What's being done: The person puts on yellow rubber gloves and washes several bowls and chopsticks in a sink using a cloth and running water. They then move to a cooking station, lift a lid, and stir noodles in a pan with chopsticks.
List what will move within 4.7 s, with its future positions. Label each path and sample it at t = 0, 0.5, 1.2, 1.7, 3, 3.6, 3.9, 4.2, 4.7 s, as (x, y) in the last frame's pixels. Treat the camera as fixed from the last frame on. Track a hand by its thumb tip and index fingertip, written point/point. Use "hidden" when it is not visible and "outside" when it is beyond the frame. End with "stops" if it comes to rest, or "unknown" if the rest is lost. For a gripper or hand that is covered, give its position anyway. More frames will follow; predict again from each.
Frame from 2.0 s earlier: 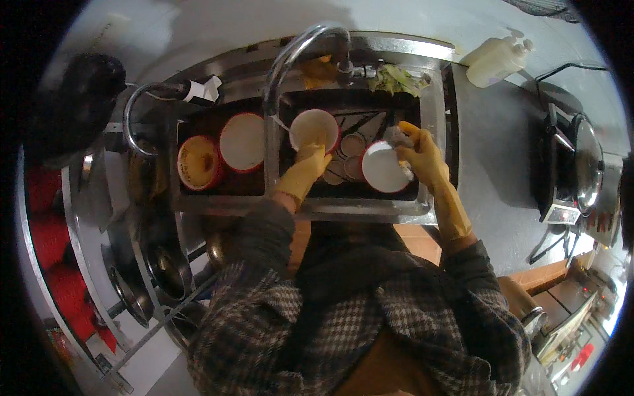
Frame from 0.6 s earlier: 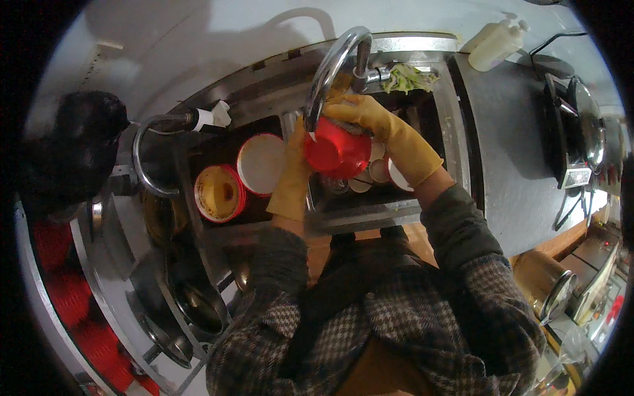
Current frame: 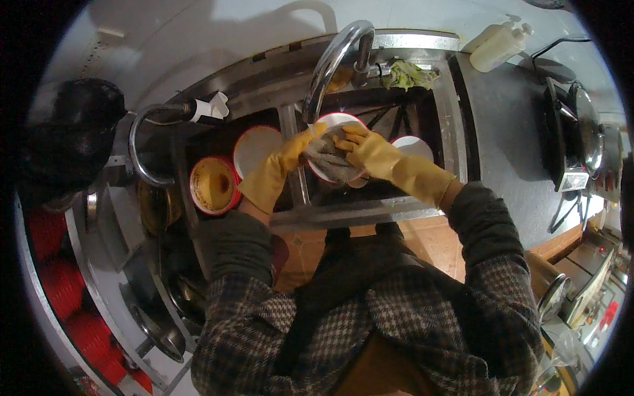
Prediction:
grey dishcloth: (332, 156) (340, 173) (413, 157) (376, 119) (333, 101) (329, 113) (326, 117) (361, 132) (426, 164)
red bowl with white inside: (337, 148) (334, 164) (407, 150) (415, 162) (415, 162) (415, 162) (415, 162) (415, 162) hidden
red bowl with white inside: hidden (336, 127) (334, 138) (333, 138) (320, 125) (338, 146) (350, 145) (374, 125) (414, 163)
left hand: (317, 122)/(331, 128) (314, 129)/(327, 134) (350, 136)/(341, 124) (352, 139)/(347, 129) (285, 115)/(308, 105) (313, 115)/(338, 124) (320, 138)/(324, 126) (359, 130)/(345, 114) (353, 147)/(343, 136)
right hand: (349, 159)/(335, 150) (351, 171)/(342, 166) (392, 166)/(402, 158) (365, 126)/(380, 123) (335, 133)/(333, 112) (326, 138)/(325, 127) (321, 138)/(324, 133) (347, 146)/(353, 142) (427, 147)/(411, 150)

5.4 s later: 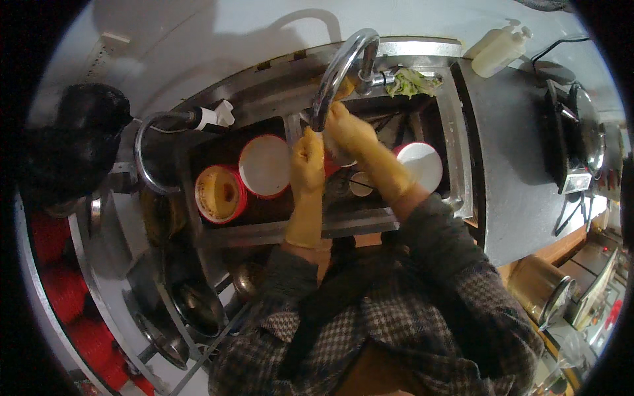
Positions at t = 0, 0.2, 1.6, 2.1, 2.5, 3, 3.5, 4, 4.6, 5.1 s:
grey dishcloth: (342, 150) (341, 184) (347, 154) (401, 161) (440, 168) (336, 120) (336, 117) (356, 102) (340, 170) (413, 160)
red bowl with white inside: (332, 153) (311, 139) (359, 156) (425, 148) (416, 168) stops
red bowl with white inside: hidden (353, 135) (353, 135) (353, 135) (345, 139) (336, 161) (323, 151) (337, 139) (346, 171) (403, 132)
left hand: (309, 134)/(322, 142) (294, 127)/(312, 130) (317, 134)/(342, 134) (423, 167)/(413, 133) (356, 137)/(350, 132) (312, 136)/(330, 129) (293, 120)/(310, 117) (297, 123)/(320, 116) (333, 133)/(344, 136) (363, 116)/(361, 114)
right hand: (319, 130)/(318, 122) (322, 130)/(323, 117) (334, 170)/(332, 159) (423, 147)/(407, 146) (454, 146)/(431, 146) (325, 140)/(328, 135) (324, 144)/(329, 122) (355, 111)/(348, 105) (360, 179)/(347, 175) (406, 168)/(404, 159)

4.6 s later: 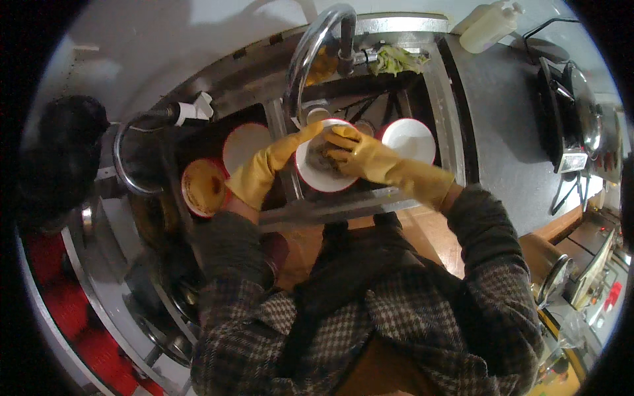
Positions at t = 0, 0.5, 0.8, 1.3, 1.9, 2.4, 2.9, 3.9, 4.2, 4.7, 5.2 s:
grey dishcloth: (325, 153) (401, 140) (423, 154) (420, 130) (366, 121) (326, 117) (396, 109) (360, 129) (348, 127) (330, 125) (313, 123)
red bowl with white inside: (329, 155) (390, 110) (423, 138) (409, 148) stops
small beige cup: hidden hidden hidden (348, 139) (335, 136) (319, 132) (412, 147) stops
small beige cup: hidden hidden hidden hidden hidden hidden hidden (317, 144) (317, 140) (317, 130) (317, 127)
left hand: (314, 116)/(328, 118) (346, 97)/(344, 95) (368, 142)/(367, 123) (354, 140)/(355, 138) (306, 117)/(315, 111) (304, 110)/(336, 107) (391, 118)/(398, 116) (316, 126)/(312, 118) (288, 115)/(308, 100) (293, 107)/(311, 98) (302, 108)/(326, 98)
right hand: (346, 162)/(333, 159) (394, 148)/(392, 138) (417, 163)/(425, 160) (409, 137)/(419, 126) (303, 114)/(299, 103) (315, 135)/(322, 123) (396, 102)/(397, 98) (360, 109)/(353, 108) (292, 118)/(289, 105) (300, 101)/(298, 88) (309, 130)/(311, 124)

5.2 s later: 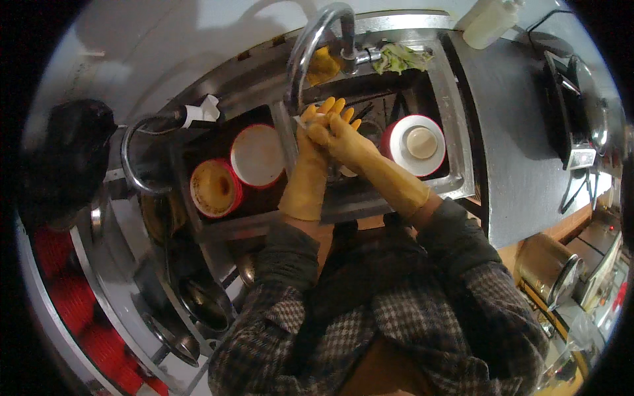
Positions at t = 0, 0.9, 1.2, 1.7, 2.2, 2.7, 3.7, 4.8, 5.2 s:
grey dishcloth: (319, 123) (414, 137) (332, 105) (334, 119) (337, 133) (333, 127) (324, 115) (335, 123) (354, 139)
small beige cup: (323, 127) (413, 146) (419, 145) (419, 145) (419, 145) (419, 145) hidden hidden hidden
small beige cup: hidden hidden hidden hidden (328, 127) (329, 139) (426, 144) (426, 144) hidden
small beige cup: (348, 167) (348, 167) (348, 167) (348, 167) (348, 167) (348, 167) hidden (329, 129) (419, 143)
left hand: (308, 108)/(331, 97) (356, 139)/(350, 123) (316, 118)/(332, 108) (297, 122)/(313, 114) (306, 97)/(305, 101) (315, 114)/(335, 111) (315, 103)/(338, 93) (318, 110)/(332, 101) (402, 114)/(393, 97)
right hand: (314, 130)/(317, 125) (416, 131)/(416, 129) (317, 140)/(315, 123) (308, 134)/(305, 120) (331, 109)/(328, 101) (333, 133)/(329, 99) (325, 141)/(322, 124) (330, 135)/(333, 124) (360, 171)/(365, 153)

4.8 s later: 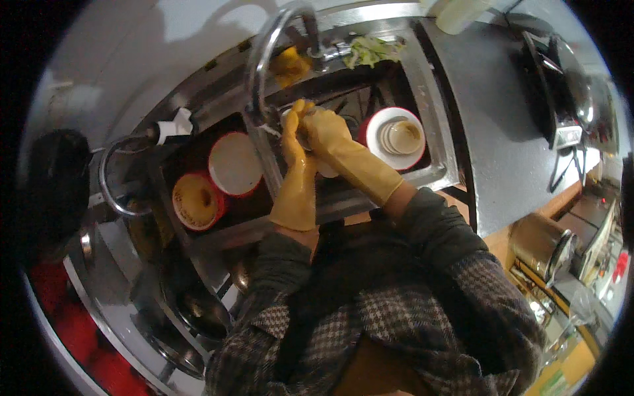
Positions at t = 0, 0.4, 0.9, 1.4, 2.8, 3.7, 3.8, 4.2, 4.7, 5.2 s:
grey dishcloth: (309, 124) (330, 138) (356, 158) (276, 127) (352, 162) (339, 113) (330, 112) (312, 111) (292, 110) (290, 127)
small beige cup: (302, 131) (397, 138) stops
small beige cup: (292, 120) (292, 120) (290, 122) (287, 125) (381, 120) (426, 159) stops
small beige cup: hidden hidden hidden hidden hidden (321, 141) (317, 136) (300, 108) (297, 118) (293, 130)
left hand: (290, 113)/(304, 101) (377, 108)/(366, 91) (333, 120)/(325, 118) (262, 117)/(284, 99) (363, 95)/(368, 85) (315, 140)/(321, 134) (305, 128)/(315, 120) (277, 116)/(288, 109) (270, 120)/(289, 111) (274, 116)/(301, 102)
right hand: (304, 137)/(307, 125) (339, 170)/(343, 150) (362, 163)/(358, 142) (276, 150)/(265, 137) (352, 145)/(345, 149) (339, 87)/(331, 88) (323, 92)/(315, 92) (267, 126)/(265, 118) (282, 107)/(292, 102) (284, 132)/(290, 122)

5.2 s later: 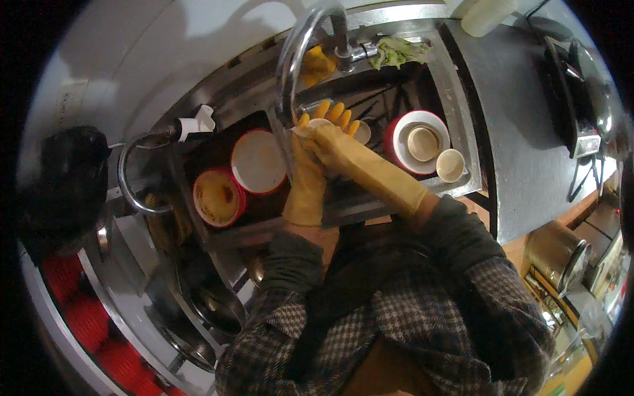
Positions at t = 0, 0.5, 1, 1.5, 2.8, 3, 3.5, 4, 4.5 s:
grey dishcloth: (315, 127) (331, 146) (346, 165) (361, 184) (318, 128) (322, 136) (364, 101) (421, 35) (423, 50)
small beige cup: (451, 165) (451, 165) (458, 169) (417, 135) (417, 135) (417, 135) hidden hidden hidden
small beige cup: (319, 131) (377, 122) (432, 145) (432, 145) (432, 145) (432, 145) hidden hidden hidden
small beige cup: (361, 133) (361, 133) (361, 133) (358, 136) (326, 141) (319, 142) (358, 128) (422, 136) (425, 135)
left hand: (299, 116)/(327, 102) (381, 108)/(389, 97) (440, 177)/(455, 167) (363, 142)/(372, 128) (292, 120)/(311, 110) (302, 118)/(327, 111) (347, 113)/(352, 99) (374, 123)/(364, 122) (377, 135)/(400, 132)
right hand: (309, 131)/(315, 122) (356, 154)/(355, 148) (352, 177)/(353, 170) (364, 190)/(360, 178) (312, 125)/(313, 120) (320, 140)/(318, 134) (366, 115)/(364, 106) (436, 29)/(437, 26) (413, 113)/(401, 105)

